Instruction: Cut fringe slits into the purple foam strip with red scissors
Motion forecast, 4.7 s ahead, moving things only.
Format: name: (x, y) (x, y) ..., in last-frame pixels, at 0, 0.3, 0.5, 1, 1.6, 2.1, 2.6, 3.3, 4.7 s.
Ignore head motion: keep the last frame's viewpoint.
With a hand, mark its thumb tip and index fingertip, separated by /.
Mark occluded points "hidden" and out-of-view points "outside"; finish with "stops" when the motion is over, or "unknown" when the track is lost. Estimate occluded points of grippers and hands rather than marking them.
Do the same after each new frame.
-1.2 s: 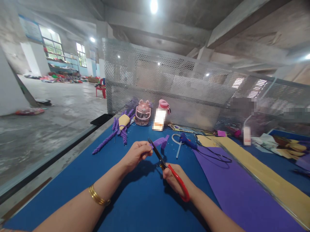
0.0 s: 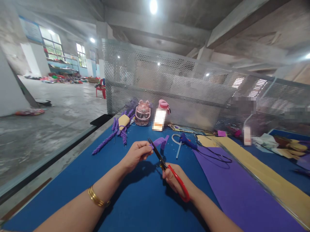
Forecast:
purple foam strip: (159, 140) (159, 140) (159, 140) (160, 139) (159, 139) (155, 134) (156, 135) (159, 137) (159, 138)
left hand: (153, 147)/(151, 154) (153, 146)/(151, 153) (153, 146)/(151, 153) (153, 145)/(152, 152) (152, 145)/(151, 152) (147, 141)/(147, 147) (149, 143)/(148, 150) (151, 145)/(149, 152) (152, 145)/(148, 153)
right hand: (167, 169)/(164, 178) (167, 170)/(163, 177) (166, 170)/(163, 177) (167, 172)/(163, 177) (164, 170)/(165, 177) (159, 171)/(168, 177) (160, 172)/(168, 174) (159, 173)/(167, 172) (159, 176)/(168, 171)

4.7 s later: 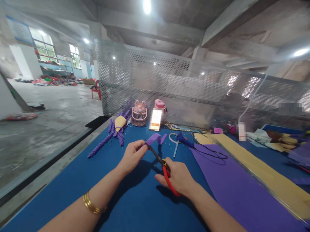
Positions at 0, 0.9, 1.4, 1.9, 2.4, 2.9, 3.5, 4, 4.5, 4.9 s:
right hand: (157, 176)/(165, 170) (155, 176)/(163, 169) (156, 172)/(164, 169) (155, 171)/(164, 170) (155, 170)/(164, 170) (155, 170)/(163, 170) (155, 171)/(164, 171) (155, 171)/(164, 172) (155, 170)/(165, 173) (158, 168)/(168, 177)

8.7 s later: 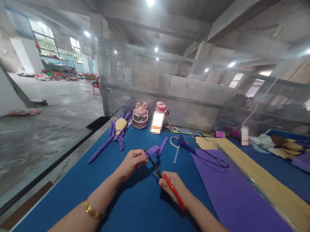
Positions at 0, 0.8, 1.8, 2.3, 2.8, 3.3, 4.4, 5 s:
left hand: (148, 156)/(146, 162) (147, 155)/(146, 161) (145, 150)/(143, 157) (146, 151)/(143, 159) stops
right hand: (159, 180)/(167, 186) (157, 182)/(165, 185) (156, 186)/(165, 186) (154, 186)/(164, 184) (153, 188)/(163, 184) (154, 181)/(163, 183) stops

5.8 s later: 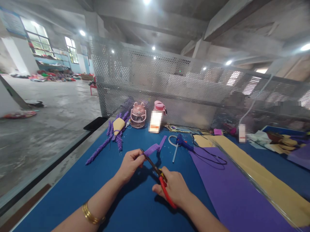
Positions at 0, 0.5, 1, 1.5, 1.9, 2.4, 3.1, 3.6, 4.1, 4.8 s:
right hand: (151, 187)/(161, 180) (152, 180)/(161, 183) (154, 181)/(165, 185) (157, 181)/(167, 185) (156, 181)/(165, 185) (156, 185)/(165, 181) (155, 185)/(164, 180) (153, 184)/(162, 180) (153, 185)/(162, 178) (154, 181)/(162, 178)

